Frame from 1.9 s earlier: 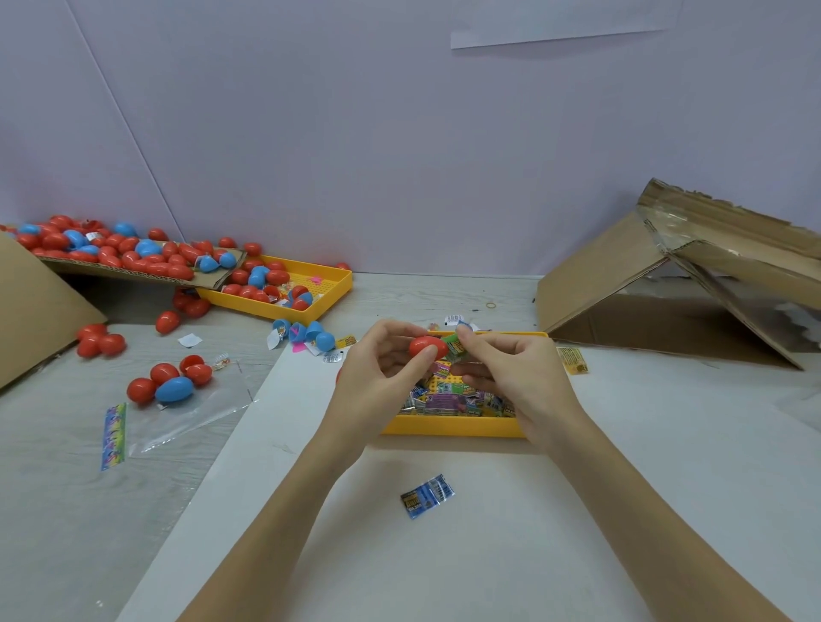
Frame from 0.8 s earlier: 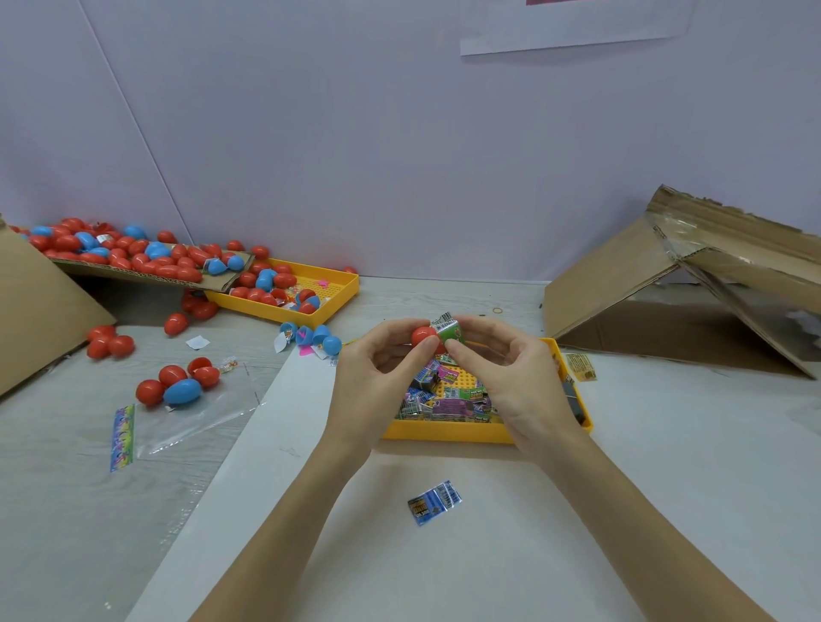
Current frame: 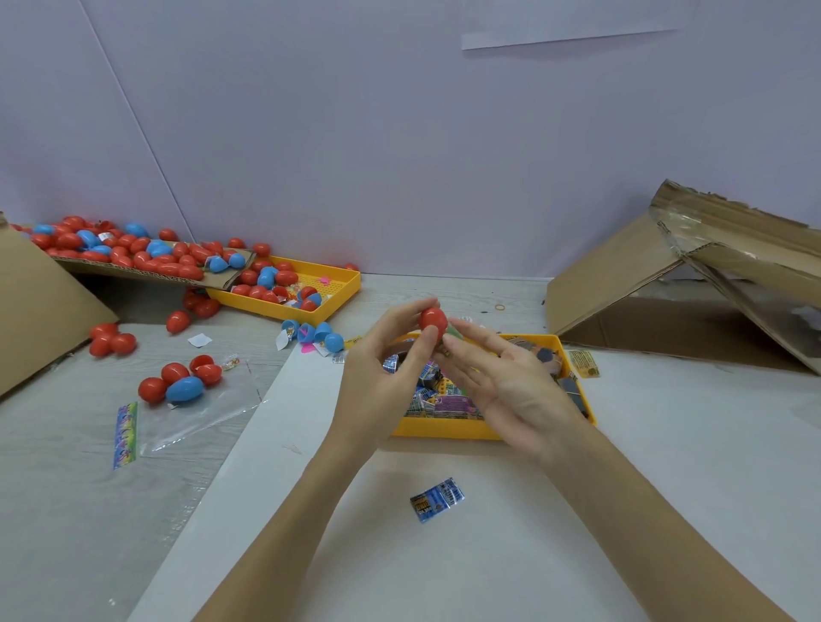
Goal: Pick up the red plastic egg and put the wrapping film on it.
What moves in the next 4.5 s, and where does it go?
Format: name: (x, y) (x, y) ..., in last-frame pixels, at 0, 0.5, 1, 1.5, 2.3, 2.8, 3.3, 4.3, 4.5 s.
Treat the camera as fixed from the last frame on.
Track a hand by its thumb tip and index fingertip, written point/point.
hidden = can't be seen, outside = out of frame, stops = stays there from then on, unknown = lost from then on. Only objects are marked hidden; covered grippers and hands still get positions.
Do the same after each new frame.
red plastic egg: (434, 323) (435, 327) (434, 343) (440, 342) (760, 213) hidden hidden hidden hidden
green wrapping film: (450, 333) (440, 344) (434, 345) (440, 347) hidden hidden hidden hidden hidden
red plastic egg: (174, 373) (174, 373) (174, 373) (174, 373) (174, 373) (174, 373) (239, 359) (409, 321) (420, 329)
left hand: (433, 328)/(433, 297) (428, 326)/(434, 301) (423, 321)/(437, 315) (430, 330)/(440, 318) (380, 318)/(399, 325) (272, 321)/(247, 315) (256, 333)/(222, 339) (421, 331)/(420, 304) (431, 337)/(437, 297)
right hand: (449, 342)/(442, 321) (442, 338)/(425, 336) (441, 336)/(420, 337) (448, 331)/(427, 323) (520, 298)/(493, 300) (483, 337)/(463, 351) (479, 340)/(459, 353) (459, 358)/(451, 349) (448, 371)/(451, 354)

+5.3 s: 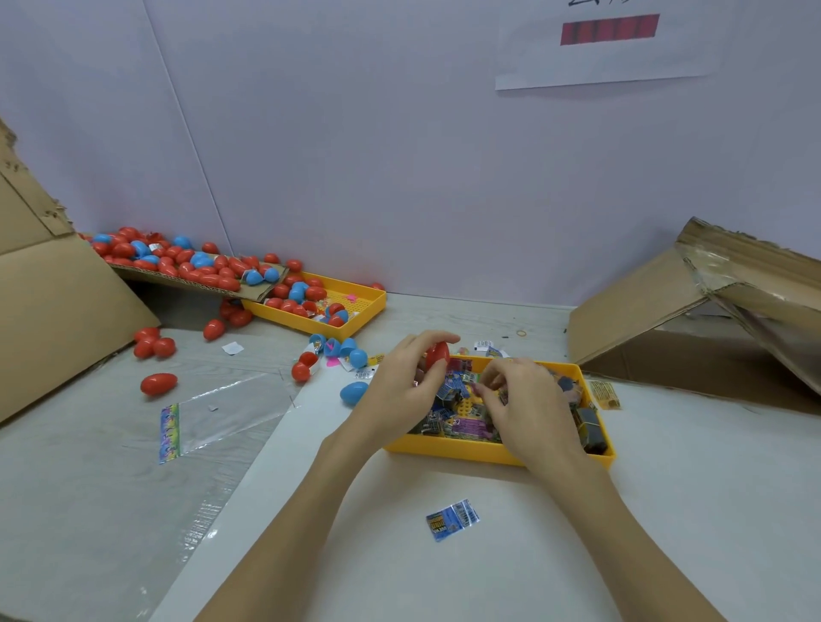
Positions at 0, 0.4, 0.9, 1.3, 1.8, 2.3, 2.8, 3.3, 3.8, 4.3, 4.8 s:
red plastic egg: (436, 354) (416, 363) (421, 369) (435, 364) (457, 358) (456, 359) (462, 360) (459, 350) (466, 346) (472, 353) (475, 361)
pink wrapping film: hidden (473, 366) (467, 360) (475, 364) (482, 359) (483, 357) (475, 358) (477, 348) (475, 364) stops
left hand: (438, 355)/(458, 340) (460, 350)/(451, 356) (459, 359)/(458, 357) (453, 374)/(444, 348) (464, 367)/(459, 338) (459, 371)/(454, 339) (459, 354)/(463, 340) (459, 351)/(447, 316) (471, 354)/(468, 317) (471, 349)/(470, 320) (466, 347)/(472, 328)
right hand: (476, 379)/(480, 382) (474, 371)/(475, 360) (478, 351)/(468, 345) (488, 352)/(480, 363) (493, 353)/(480, 359) (495, 354)/(478, 357) (484, 354)/(475, 355) (482, 355)/(483, 343) (479, 355)/(461, 355) (480, 348)/(451, 361) (478, 347)/(456, 360)

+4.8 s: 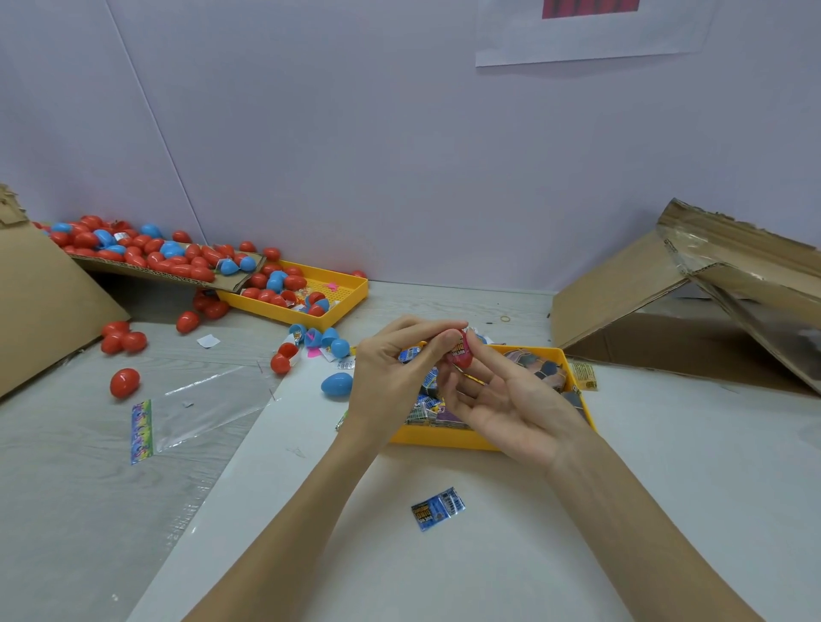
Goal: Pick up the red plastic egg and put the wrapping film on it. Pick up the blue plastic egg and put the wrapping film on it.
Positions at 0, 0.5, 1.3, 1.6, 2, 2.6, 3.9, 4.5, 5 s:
red plastic egg: (458, 348) (502, 327) hidden hidden hidden hidden hidden hidden hidden
pink wrapping film: (458, 350) (502, 327) hidden hidden hidden hidden hidden hidden hidden
blue plastic egg: (337, 385) (368, 369) (418, 343) (444, 350) (449, 352) (461, 356) (440, 352) (462, 359) (428, 348)
left hand: (449, 334)/(455, 314) (397, 317)/(404, 308) (421, 349)/(422, 321) (444, 356)/(445, 325) (450, 351)/(463, 331) (446, 341)/(462, 336) (435, 321)/(450, 332) (475, 357)/(458, 328) (427, 345)/(437, 330)
right hand: (462, 333)/(439, 348) (515, 311)/(471, 331) (472, 355)/(463, 338) (451, 370)/(453, 336) (473, 346)/(456, 367) (453, 357)/(460, 356) (455, 360)/(461, 352) (452, 382)/(464, 346) (446, 401)/(453, 394)

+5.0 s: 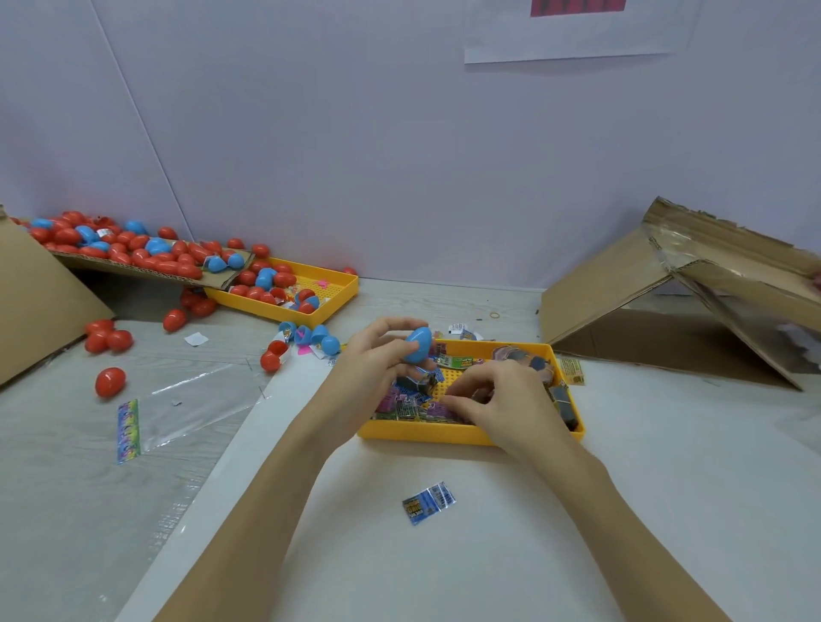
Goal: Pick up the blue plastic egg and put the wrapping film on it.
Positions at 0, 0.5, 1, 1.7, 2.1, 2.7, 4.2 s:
blue plastic egg: (418, 345) (423, 341) (403, 359) (397, 353) (418, 363) (415, 354) (438, 354)
pink wrapping film: (439, 409) (446, 396) (452, 379) (450, 350) (469, 342) (460, 357) (461, 348)
left hand: (417, 341)/(427, 326) (420, 338)/(428, 325) (440, 346)/(425, 360) (433, 347)/(433, 349) (459, 363)/(455, 356) (451, 353)/(451, 353) (433, 351)/(443, 336)
right hand: (436, 397)/(443, 390) (448, 393)/(453, 382) (453, 366)/(446, 374) (447, 357)/(449, 356) (472, 341)/(469, 336) (464, 346)/(443, 393) (469, 348)/(452, 352)

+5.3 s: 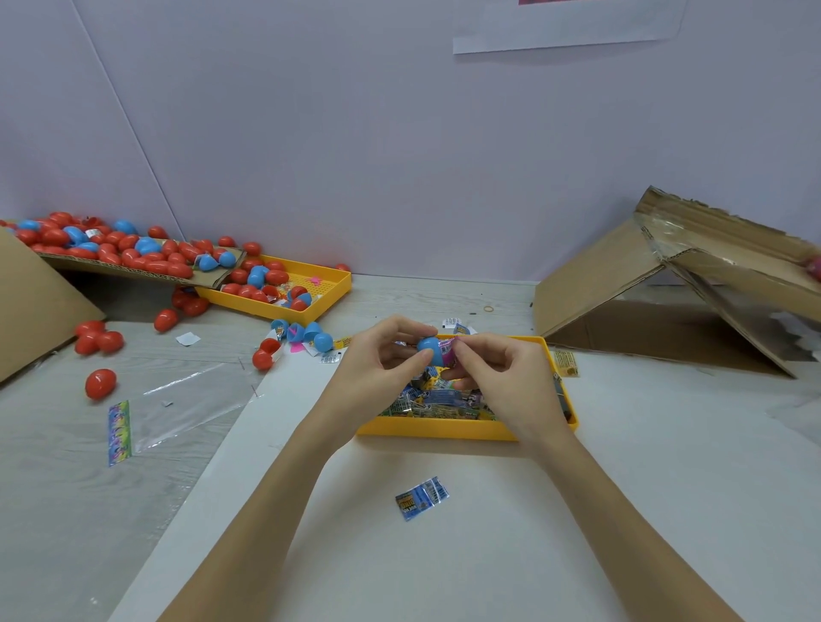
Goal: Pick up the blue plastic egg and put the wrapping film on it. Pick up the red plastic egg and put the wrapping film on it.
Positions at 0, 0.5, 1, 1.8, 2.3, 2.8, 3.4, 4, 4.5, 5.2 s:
blue plastic egg: (432, 350) (434, 341) (445, 334) (451, 340) (448, 346) (703, 232) hidden hidden hidden hidden
pink wrapping film: (450, 351) (451, 336) (456, 340) (455, 342) (452, 352) (705, 232) hidden hidden hidden hidden
red plastic egg: (166, 319) (166, 319) (166, 319) (166, 319) (166, 319) (166, 319) (166, 319) (172, 305) (253, 315) (418, 334)
left hand: (430, 349)/(435, 332) (436, 340)/(436, 322) (449, 351)/(446, 303) (438, 354)/(446, 314) (436, 356)/(449, 320) (394, 317)/(410, 315) (316, 320)/(321, 316) (201, 312)/(196, 319) (198, 319)/(194, 315) (446, 342)/(428, 314)
right hand: (461, 345)/(448, 343) (444, 351)/(444, 332) (462, 328)/(445, 335) (458, 330)/(436, 350) (458, 337)/(434, 347) (605, 226)/(554, 214) (465, 333)/(457, 362) (445, 350)/(460, 385) (445, 348)/(456, 384) (442, 380)/(450, 372)

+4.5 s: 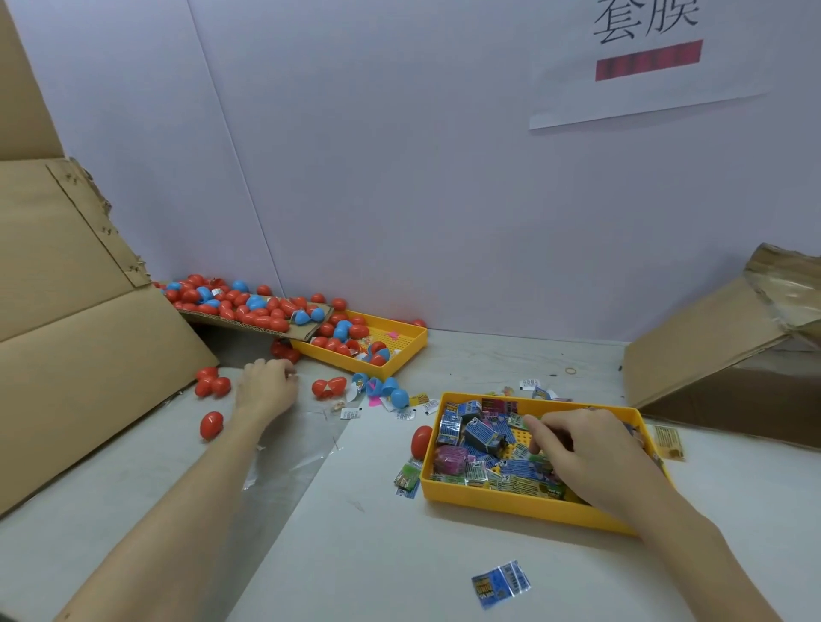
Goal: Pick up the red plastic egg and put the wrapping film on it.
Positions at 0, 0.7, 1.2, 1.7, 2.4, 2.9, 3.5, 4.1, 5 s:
red plastic egg: (338, 371) (497, 402) (479, 397) (483, 407) (478, 414) (484, 407) (498, 402) (475, 412) (511, 401)
blue wrapping film: hidden hidden hidden (537, 418) (526, 411) (544, 401) (556, 398) (514, 414) (539, 405)
left hand: (291, 370)/(288, 365) (526, 411)/(506, 380) (498, 404)/(498, 367) (485, 386)/(501, 403) (515, 395)/(517, 412) (488, 391)/(514, 378) (506, 403)/(513, 369) (505, 397)/(512, 400) (508, 392)/(505, 368)
right hand: (524, 417)/(537, 457) (521, 451)/(530, 442) (520, 457)/(530, 452) (541, 403)/(550, 426) (551, 383)/(530, 386) (543, 409)/(538, 394) (550, 394)/(540, 412) (544, 390)/(522, 417) (543, 385)/(537, 413)

